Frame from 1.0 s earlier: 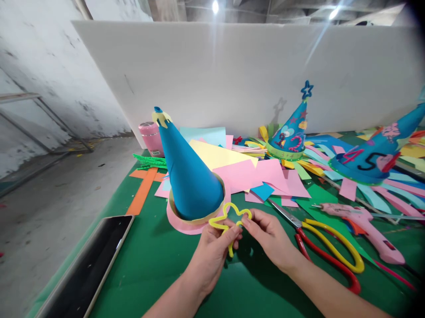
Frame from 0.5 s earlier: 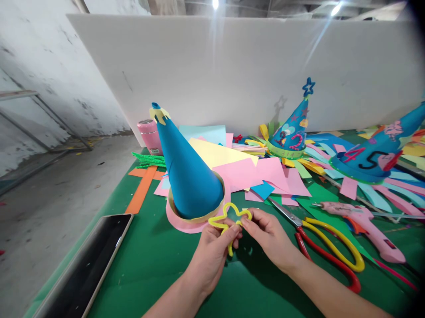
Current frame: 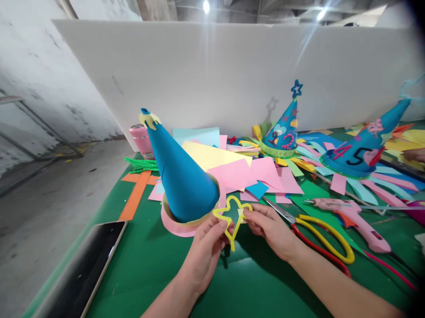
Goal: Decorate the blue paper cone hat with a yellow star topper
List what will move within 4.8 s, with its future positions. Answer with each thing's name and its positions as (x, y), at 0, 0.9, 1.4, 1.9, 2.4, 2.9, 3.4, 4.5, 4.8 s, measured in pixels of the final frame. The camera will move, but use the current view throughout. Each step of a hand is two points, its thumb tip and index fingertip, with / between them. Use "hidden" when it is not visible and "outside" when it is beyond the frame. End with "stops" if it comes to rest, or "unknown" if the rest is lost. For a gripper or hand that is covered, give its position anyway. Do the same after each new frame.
yellow pipe cleaner star: (232, 216) (233, 211) (233, 213) (226, 220) (220, 223) (221, 221) (229, 218) (245, 240) (244, 231)
left hand: (227, 220)/(231, 224) (231, 220)/(234, 228) (236, 224)/(237, 226) (235, 225)/(230, 238) (231, 222)/(229, 232) (232, 222)/(230, 236) (219, 214)/(225, 214) (239, 227)/(244, 238) (232, 221)/(236, 225)
right hand: (244, 211)/(252, 222) (239, 217)/(235, 221) (240, 215)/(240, 220) (241, 218)/(238, 221) (238, 224)/(234, 227) (235, 221)/(238, 235) (244, 212)/(245, 218) (240, 223)/(240, 233) (253, 200)/(241, 204)

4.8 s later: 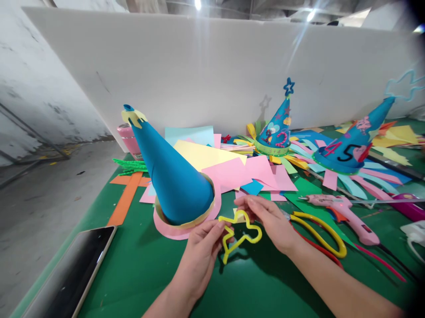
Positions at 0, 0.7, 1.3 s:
yellow pipe cleaner star: (238, 232) (225, 220) (217, 234)
left hand: (226, 222)/(230, 227) (217, 217)/(220, 215) (232, 226)/(229, 232)
right hand: (247, 200)/(236, 204) (241, 206)/(245, 218) (233, 221)/(235, 234)

